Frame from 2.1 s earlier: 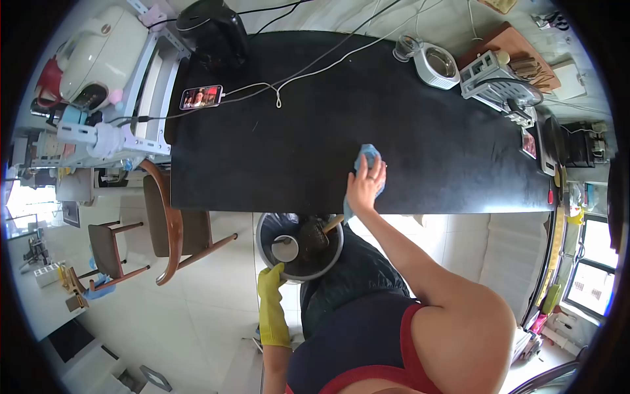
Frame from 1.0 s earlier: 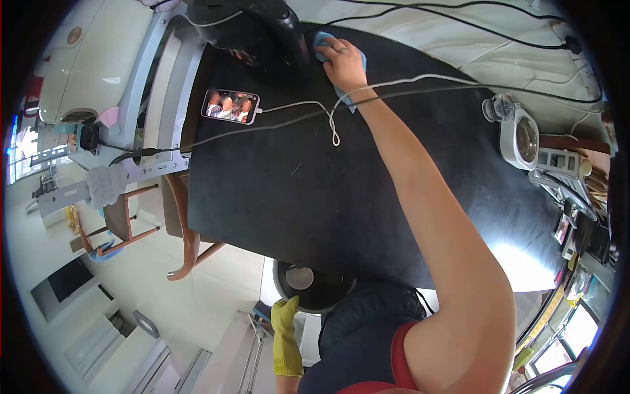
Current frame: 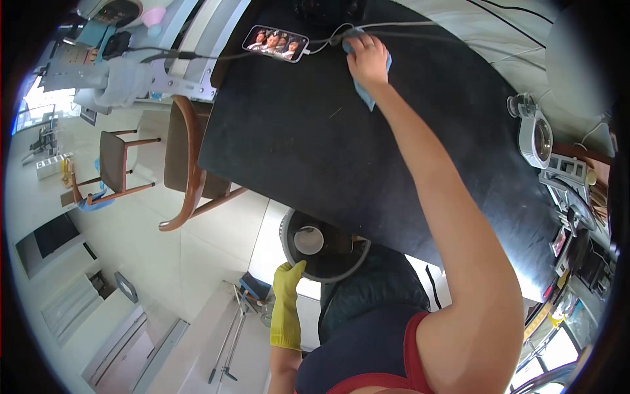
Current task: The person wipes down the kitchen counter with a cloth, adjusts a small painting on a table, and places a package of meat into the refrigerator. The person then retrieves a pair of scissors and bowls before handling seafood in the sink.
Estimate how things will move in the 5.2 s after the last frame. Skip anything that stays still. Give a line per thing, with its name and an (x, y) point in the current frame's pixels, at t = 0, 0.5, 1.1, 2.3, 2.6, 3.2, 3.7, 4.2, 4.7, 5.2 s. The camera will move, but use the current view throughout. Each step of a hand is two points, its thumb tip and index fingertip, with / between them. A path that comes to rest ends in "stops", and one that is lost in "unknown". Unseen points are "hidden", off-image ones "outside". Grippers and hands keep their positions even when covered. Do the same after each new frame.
blue cleaning cloth: (364, 63) (332, 180) (451, 233) (406, 224) (405, 223) (381, 174) (364, 216) (449, 227) (485, 275) (432, 219)
gray trash bin with black liner: (325, 246) (313, 236) (313, 238) (315, 238) (316, 239) (309, 235) (294, 231) (299, 231) stops
left hand: (302, 263)/(303, 265) (287, 256)/(288, 258) (287, 255)/(286, 256) (290, 257)/(289, 258) (292, 259)/(291, 259) (282, 252)/(284, 254) (270, 251)/(272, 252) (276, 252)/(277, 253) (276, 254)/(277, 255) (276, 254)/(277, 258)
right hand: (353, 52)/(349, 38) (332, 194)/(316, 189) (458, 239)/(464, 228) (429, 219)/(434, 200) (399, 229)/(402, 215) (366, 182)/(369, 160) (376, 208)/(372, 201) (470, 212)/(465, 199) (507, 285)/(506, 246) (435, 200)/(440, 177)

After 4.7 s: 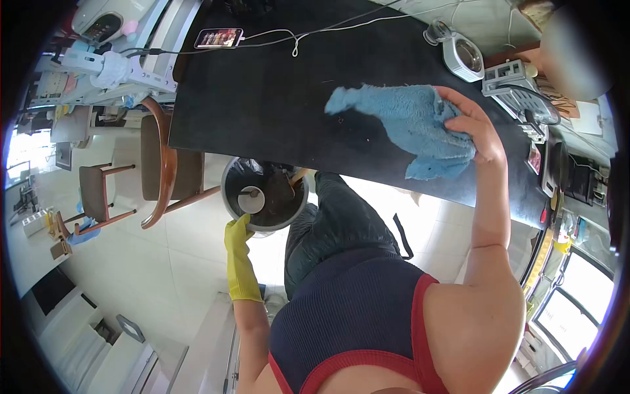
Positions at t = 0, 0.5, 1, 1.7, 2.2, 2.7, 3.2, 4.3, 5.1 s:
blue cleaning cloth: (421, 124) (375, 134) (359, 126) (364, 128) (288, 85) (259, 112) (267, 40) (216, 60) (188, 139)
gray trash bin with black liner: (265, 191) (266, 193) (270, 191) (264, 193) (253, 192) (230, 189) (227, 189) (221, 189) (214, 185)
left hand: (246, 216)/(249, 220) (247, 215)/(249, 221) (250, 212)/(252, 217) (245, 215)/(248, 220) (232, 217)/(235, 221) (212, 216)/(216, 219) (209, 212)/(212, 214) (208, 216)/(214, 222) (195, 210)/(200, 215)
right hand: (448, 123)/(423, 91) (369, 114)/(369, 96) (332, 134)/(340, 110) (367, 138)/(374, 119) (290, 105)/(278, 82) (267, 125)/(258, 110) (267, 37)/(274, 22) (217, 53)/(210, 41) (194, 150)/(182, 147)

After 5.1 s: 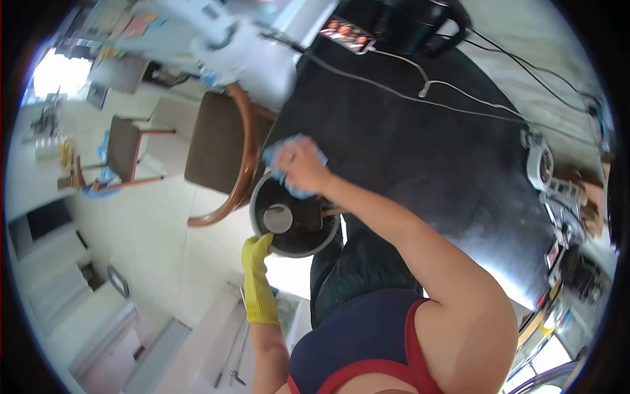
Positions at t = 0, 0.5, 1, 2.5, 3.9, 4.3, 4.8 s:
blue cleaning cloth: (289, 163) (402, 104) (379, 92) (407, 83) (315, 190) (430, 176) (349, 202)
gray trash bin with black liner: (295, 214) (309, 222) (312, 223) (315, 218) (304, 217) (308, 220) (318, 227)
smartphone with lit screen: (346, 34) (346, 34) (346, 34) (360, 56) stops
left hand: (269, 235)/(270, 239) (284, 239)/(285, 243) (287, 239)/(289, 242) (292, 239)/(293, 241) (280, 236)/(281, 240) (285, 238)/(286, 242) (293, 241)/(292, 245)
right hand: (292, 177)/(279, 169) (411, 102)/(413, 85) (372, 96)/(368, 82) (401, 66)/(403, 62) (311, 206)/(302, 198) (433, 185)/(433, 169) (359, 208)/(355, 197)

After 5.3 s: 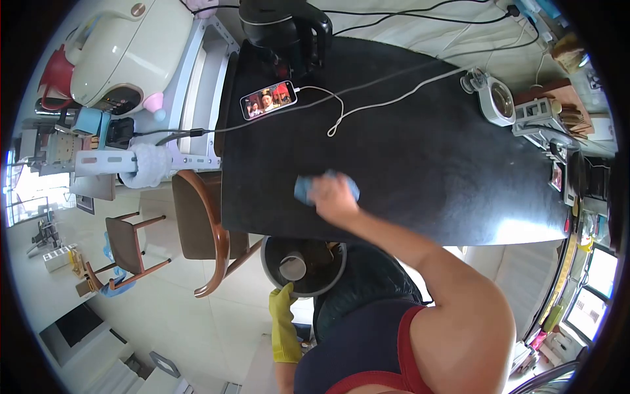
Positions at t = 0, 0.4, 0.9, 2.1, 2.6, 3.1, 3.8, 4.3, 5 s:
blue cleaning cloth: (320, 189) (337, 64) (323, 67) (448, 100) (373, 270) (424, 216) (462, 246) (490, 245) (509, 255)
gray trash bin with black liner: (304, 263) (305, 263) (298, 269) (334, 278) (337, 271) (336, 268) (370, 284) (416, 286) (467, 272)
left hand: (290, 284)/(292, 286) (292, 284)/(295, 286) (296, 292)/(289, 289) (329, 306)/(330, 306) (335, 298)/(336, 297) (325, 296)/(325, 294) (358, 311)/(356, 308) (407, 311)/(403, 309) (459, 279)/(453, 281)
right hand: (318, 203)/(312, 195) (345, 63)/(349, 52) (318, 71)/(334, 54) (445, 101)/(451, 90) (371, 282)/(363, 280) (425, 226)/(425, 219) (466, 234)/(468, 222) (495, 236)/(494, 234) (520, 250)/(516, 247)

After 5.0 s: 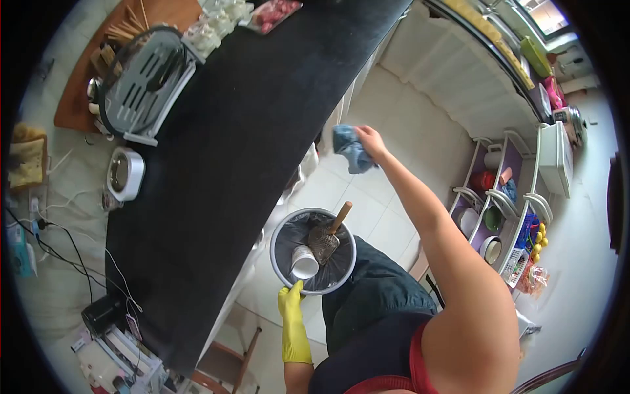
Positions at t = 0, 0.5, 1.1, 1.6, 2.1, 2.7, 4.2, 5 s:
blue cleaning cloth: (352, 148) (302, 52) (336, 201) (299, 72) (253, 38) (291, 21) (248, 27) (265, 9)
gray trash bin with black liner: (313, 251) (327, 215) (325, 205) (347, 188) (360, 167) (354, 166) (361, 153) (361, 146)
package of raw meat: (273, 14) (273, 14) (273, 14) (273, 14) (273, 14) (266, 18) (233, 97) (233, 97)
left hand: (298, 281)/(301, 284) (318, 249)/(321, 251) (328, 238)/(328, 241) (346, 224)/(345, 225) (368, 195)/(372, 198) (365, 193)/(369, 196) (368, 176)/(374, 180) (364, 168)/(371, 174)
right hand: (354, 124)/(352, 125) (302, 55)/(300, 42) (347, 203)/(337, 204) (303, 63)/(294, 54) (254, 32)/(251, 22) (281, 1)/outside (242, 32)/(239, 23) (262, 13)/(253, 7)

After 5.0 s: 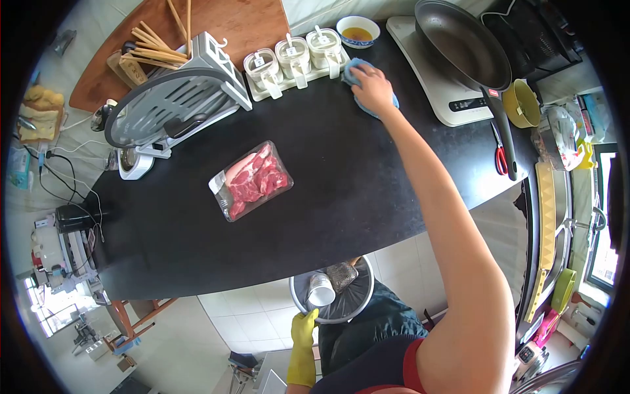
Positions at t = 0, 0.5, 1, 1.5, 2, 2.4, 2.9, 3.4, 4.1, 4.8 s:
blue cleaning cloth: (364, 83) (336, 250) (362, 326) (469, 393) (529, 370) (533, 362) (526, 338) (526, 335) (526, 335) (532, 332)
gray trash bin with black liner: (331, 288) (334, 285) (338, 288) (415, 302) (476, 308) (495, 305) (494, 301) (499, 301) stops
clear plastic container lid: hidden hidden (533, 329) (533, 329) (533, 329) (533, 329) (533, 329) (539, 323) (552, 346) (552, 335)
left hand: (314, 310)/(318, 313) (316, 307)/(317, 308) (313, 310)/(313, 305) (386, 312)/(383, 307) (466, 310)/(461, 309) (492, 296)/(489, 297) (495, 296)/(491, 293) (499, 299)/(496, 299) stops
right hand: (357, 87)/(354, 70) (330, 269)/(321, 267) (357, 333)/(357, 324) (463, 385)/(473, 380) (525, 369)/(528, 362) (531, 376)/(534, 373) (526, 330)/(526, 330) (535, 325)/(537, 325) (556, 339)/(554, 340) (529, 323)/(530, 332)

